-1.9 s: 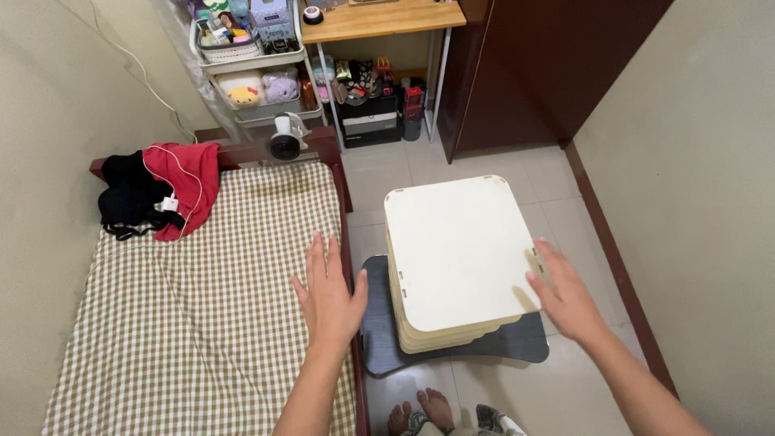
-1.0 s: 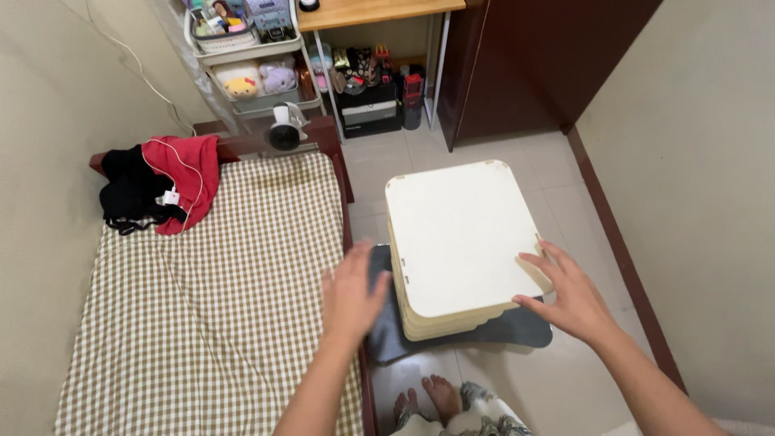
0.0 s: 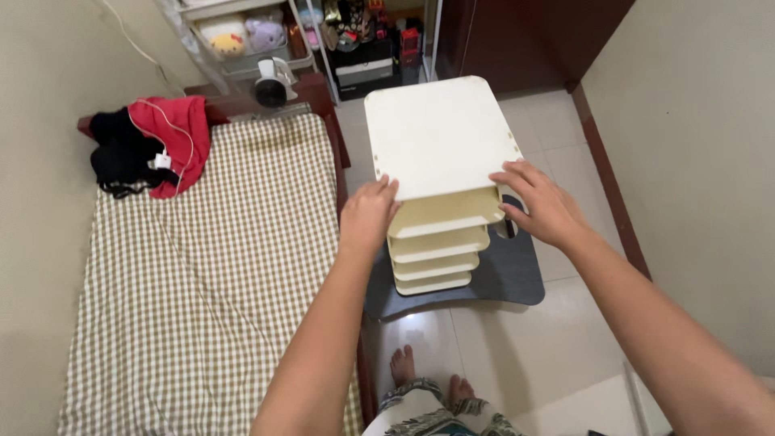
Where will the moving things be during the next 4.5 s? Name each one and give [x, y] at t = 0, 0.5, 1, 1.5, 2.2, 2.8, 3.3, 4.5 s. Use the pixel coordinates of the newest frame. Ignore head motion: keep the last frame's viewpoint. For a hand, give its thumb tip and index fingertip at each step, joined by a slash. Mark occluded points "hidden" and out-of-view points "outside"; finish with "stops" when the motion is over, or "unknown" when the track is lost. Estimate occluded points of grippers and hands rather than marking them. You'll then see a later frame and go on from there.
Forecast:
white square top panel: [441, 136] [440, 126] [446, 139] [458, 171] [460, 190] [531, 175] [539, 173] [524, 172]
cream tiered plastic rack: [438, 236] [441, 231] [443, 240] [449, 259] [402, 264] [421, 206] [426, 201] [416, 199]
left hand: [398, 206]/[394, 184] [394, 187]/[390, 167] [408, 205]/[397, 181] [407, 249]/[410, 222] [393, 243]/[387, 210] [471, 228]/[466, 199] [474, 225]/[476, 196] [461, 220]/[461, 200]
right hand: [504, 209]/[494, 179] [513, 211]/[490, 161] [506, 213]/[496, 179] [528, 235]/[514, 220] [407, 272]/[420, 223] [482, 243]/[498, 184] [498, 232]/[510, 175] [486, 231]/[493, 173]

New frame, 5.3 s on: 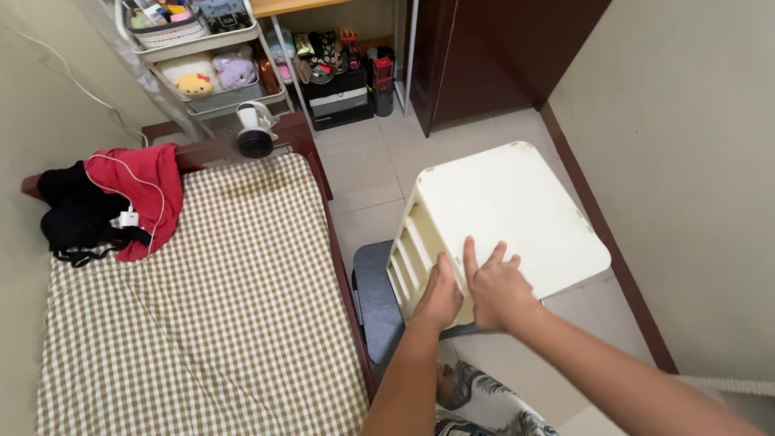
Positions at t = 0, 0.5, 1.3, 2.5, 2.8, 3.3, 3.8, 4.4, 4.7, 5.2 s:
white square top panel: [510, 222] [485, 234] [486, 233] [485, 231] [494, 231] [503, 239] [496, 238] [503, 240] [502, 242] [497, 244]
cream tiered plastic rack: [418, 258] [401, 274] [401, 271] [416, 286] [421, 279] [425, 279] [420, 277] [421, 280] [425, 284] [425, 285]
left hand: [453, 291]/[449, 260] [439, 298]/[432, 276] [438, 301]/[426, 266] [394, 232]/[387, 211] [410, 205]/[411, 184] [407, 209]/[410, 199] [415, 209]/[414, 209] [416, 210]/[415, 207] [415, 217]/[412, 213] [413, 201]/[415, 201]
right hand: [487, 303]/[474, 236] [460, 318]/[447, 256] [463, 314]/[449, 252] [417, 233]/[428, 185] [413, 197]/[412, 174] [399, 190]/[421, 190] [391, 181]/[421, 196] [415, 225]/[412, 193] [409, 221]/[406, 192] [404, 214]/[407, 182]

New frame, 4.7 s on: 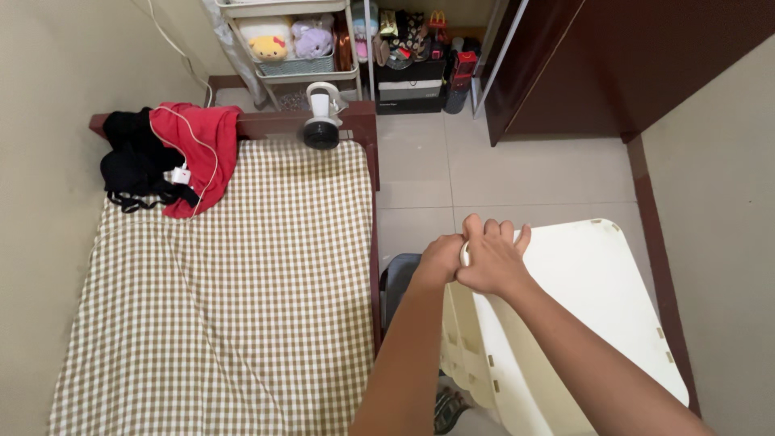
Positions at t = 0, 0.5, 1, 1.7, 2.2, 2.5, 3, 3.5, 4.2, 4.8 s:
white square top panel: [572, 325] [566, 327] [554, 331] [557, 307] [573, 313] [536, 297] [514, 306] [491, 314] [497, 296] [433, 362]
cream tiered plastic rack: [465, 344] [466, 346] [453, 341] [504, 380] [541, 409] [543, 422] [591, 429] [580, 422] [559, 418] [539, 357]
left hand: [470, 258]/[466, 251] [472, 240]/[474, 238] [460, 253]/[468, 227] [661, 418]/[691, 373] [679, 412]/[731, 397] [679, 405]/[714, 371] [616, 393]/[648, 357] [574, 412]/[598, 378] [569, 399]/[597, 367] outside
right hand: [466, 272]/[470, 236] [462, 263]/[475, 226] [457, 274]/[470, 230] [621, 396]/[640, 338] [625, 352]/[622, 310] [590, 335]/[590, 293] [574, 345]/[562, 312] [547, 352]/[542, 324] [547, 347]/[541, 315] [515, 391]/[508, 356]

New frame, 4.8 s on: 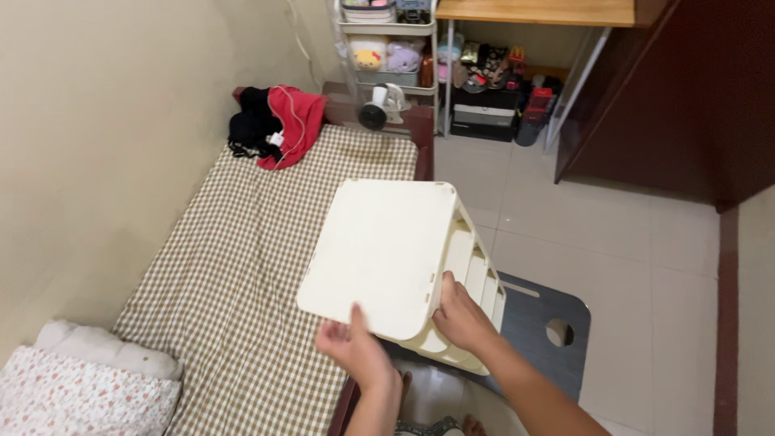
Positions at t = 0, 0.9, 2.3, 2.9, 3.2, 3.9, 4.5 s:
white square top panel: [379, 256] [387, 256] [437, 263] [510, 279] [488, 283] [404, 244] [398, 233]
cream tiered plastic rack: [465, 291] [471, 292] [475, 359] hidden hidden [486, 291] [472, 291]
left hand: [362, 302]/[339, 312] [379, 303]/[404, 315] [434, 265]/[414, 243] [503, 263]/[502, 246] [586, 313]/[601, 257] [433, 309]/[444, 268] [416, 293]/[431, 259]
right hand: [438, 309]/[441, 282] [437, 313]/[424, 298] [472, 332]/[470, 315] [558, 334]/[557, 314] [530, 349]/[530, 327] [449, 307]/[438, 293] [436, 298]/[428, 286]

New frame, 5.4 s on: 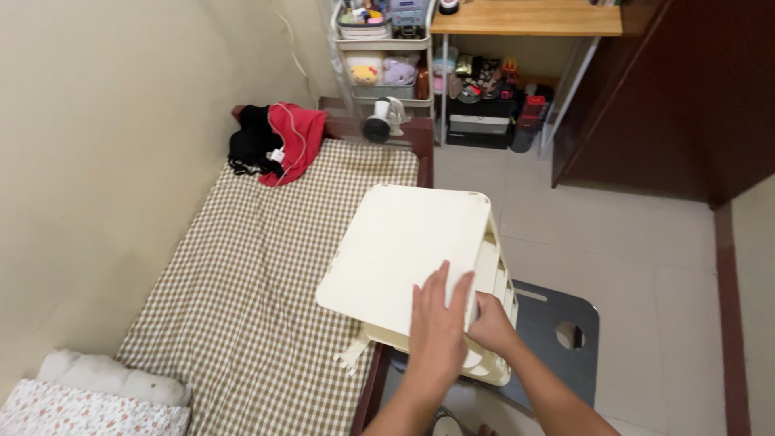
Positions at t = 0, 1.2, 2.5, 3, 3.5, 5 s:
white square top panel: [407, 258] [499, 281] [520, 283] [562, 287] [560, 264] outside
cream tiered plastic rack: [482, 309] hidden [564, 363] [569, 354] [550, 338] [492, 299]
left hand: [449, 323]/[466, 274] [687, 353]/[678, 343] [620, 312]/[617, 261] [651, 281]/[642, 238] [628, 222]/[632, 173] [608, 277]/[584, 234]
right hand: [457, 320]/[457, 309] [576, 386]/[577, 342] [594, 282]/[593, 266] [591, 286]/[590, 269] [614, 314]/[653, 278] outside

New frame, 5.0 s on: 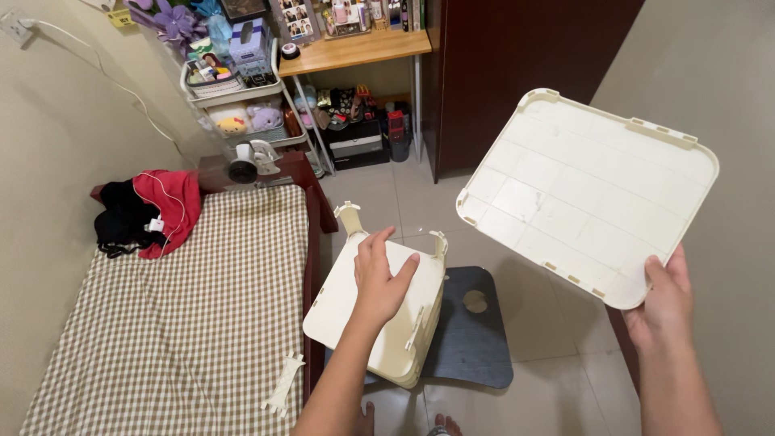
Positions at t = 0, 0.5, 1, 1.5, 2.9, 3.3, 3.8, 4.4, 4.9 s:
white square top panel: [587, 196] [609, 167] [436, 232] [244, 289] [242, 381] [255, 386] [244, 382] [235, 396] [235, 396]
white plastic support leg: [285, 385] [285, 385] [285, 385] [285, 385] [313, 361] [281, 319] [274, 317] [259, 307] [259, 307]
left hand: [415, 260]/[392, 230] [397, 216]/[407, 214] [337, 236]/[360, 231] [162, 338]/[177, 324] [205, 398]/[208, 396] [213, 395]/[215, 394] [216, 381]/[217, 381] [243, 346]/[235, 342] [329, 318]/[320, 293]
right hand: [650, 257]/[656, 226] [683, 234]/[694, 202] [498, 283]/[473, 283] [323, 387]/[299, 381] [330, 365]/[333, 354] [291, 339]/[307, 330] [285, 337]/[297, 326] [278, 364]/[289, 336] [380, 411]/[376, 379]

